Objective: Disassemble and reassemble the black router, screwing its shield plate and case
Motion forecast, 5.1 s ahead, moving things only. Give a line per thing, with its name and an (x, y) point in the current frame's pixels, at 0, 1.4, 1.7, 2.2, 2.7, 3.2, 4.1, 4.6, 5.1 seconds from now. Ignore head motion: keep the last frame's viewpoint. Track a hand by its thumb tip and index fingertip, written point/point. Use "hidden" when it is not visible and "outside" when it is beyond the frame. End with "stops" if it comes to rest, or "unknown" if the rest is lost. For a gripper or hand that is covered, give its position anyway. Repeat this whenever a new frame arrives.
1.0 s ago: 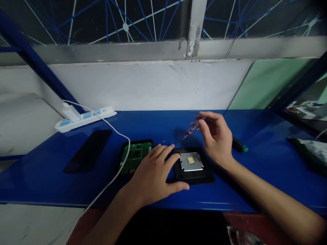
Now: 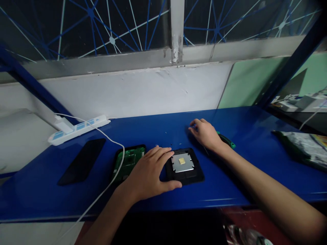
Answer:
metal shield plate with yellow pad: (182, 163) (181, 148) (180, 145) (177, 144) (178, 145) (179, 146) (179, 143) (179, 143) (180, 148)
left hand: (180, 185)/(175, 154) (181, 165)/(176, 135) (180, 152)/(178, 137) (176, 152)/(174, 136) (176, 153)/(175, 138) (184, 155)/(180, 136) (176, 152)/(176, 136) (175, 152)/(174, 136) (185, 157)/(180, 141)
right hand: (191, 127)/(191, 125) (186, 159)/(183, 141) (186, 155)/(184, 136) (185, 153)/(182, 135) (185, 156)/(182, 136) (182, 166)/(178, 132) (185, 152)/(184, 137) (184, 155)/(183, 136) (182, 164)/(180, 138)

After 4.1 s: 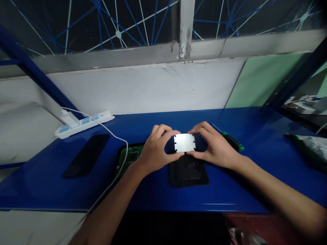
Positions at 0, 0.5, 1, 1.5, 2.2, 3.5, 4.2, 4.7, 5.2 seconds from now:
screwdriver with clear purple and red handle: hidden hidden hidden hidden hidden (201, 132) (192, 130) (191, 131) (203, 131)
metal shield plate with yellow pad: (184, 142) (184, 142) (185, 147) (186, 146) (182, 144) (187, 165) stops
left hand: (180, 151)/(181, 135) (180, 151)/(179, 135) (189, 156)/(186, 140) (193, 159)/(187, 136) (180, 154)/(179, 138) (184, 154)/(182, 152) (160, 134)/(166, 134) (163, 137)/(170, 138) (175, 150)/(183, 152)
right hand: (190, 151)/(189, 136) (189, 155)/(188, 135) (187, 164)/(185, 137) (185, 159)/(184, 139) (189, 154)/(188, 137) (203, 135)/(199, 127) (194, 133)/(202, 121) (192, 134)/(200, 122) (205, 124)/(211, 114)

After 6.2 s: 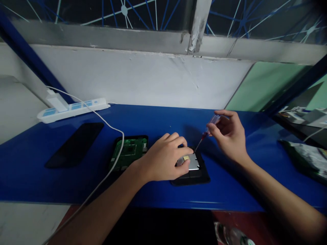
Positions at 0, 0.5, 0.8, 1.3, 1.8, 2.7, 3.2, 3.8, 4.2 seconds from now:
screwdriver with clear purple and red handle: (207, 131) (207, 131) (207, 131) (207, 131) (207, 131) (206, 133) (204, 133) stops
left hand: (189, 160)/(193, 155) (188, 161)/(194, 155) (188, 161)/(194, 157) (189, 161)/(193, 158) (188, 161)/(194, 158) (189, 157)/(190, 155) (182, 190)/(180, 155) stops
right hand: (207, 125)/(215, 114) (207, 125)/(214, 114) (207, 125)/(214, 114) (206, 125)/(213, 114) (206, 125)/(214, 114) (206, 134)/(212, 116) (208, 134)/(210, 116) (206, 132)/(205, 117) (207, 131)/(208, 112)

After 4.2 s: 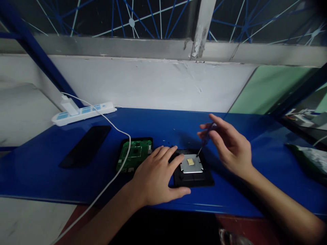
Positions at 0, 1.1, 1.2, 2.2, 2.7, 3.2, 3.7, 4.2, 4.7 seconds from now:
right hand: (211, 135)/(211, 116) (214, 134)/(209, 116) (213, 134)/(212, 114) (208, 136)/(208, 122) (209, 135)/(212, 117) (210, 135)/(211, 116) (220, 134)/(214, 114) (212, 135)/(209, 121) (206, 138)/(209, 124)

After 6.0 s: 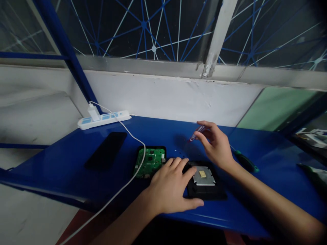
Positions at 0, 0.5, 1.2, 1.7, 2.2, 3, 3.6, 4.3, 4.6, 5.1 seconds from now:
screwdriver with clear purple and red handle: (196, 135) (192, 138) (225, 157) (225, 158) (228, 159) (224, 162) (228, 164) stops
right hand: (196, 133)/(197, 123) (193, 135)/(193, 126) (231, 147)/(227, 139) (231, 148)/(226, 141) (233, 148)/(229, 141) (223, 164)/(219, 148) (223, 165)/(229, 150) (235, 162)/(232, 151) (235, 161)/(230, 145) (226, 166)/(231, 152)

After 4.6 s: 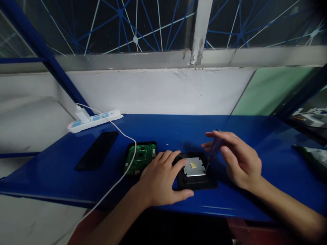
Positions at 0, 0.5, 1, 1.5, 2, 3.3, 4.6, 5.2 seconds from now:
right hand: (222, 149)/(214, 134) (213, 155)/(215, 140) (212, 153)/(214, 139) (225, 148)/(214, 135) (224, 150)/(215, 134) (221, 153)/(215, 133) (217, 150)/(221, 132) (215, 153)/(218, 138)

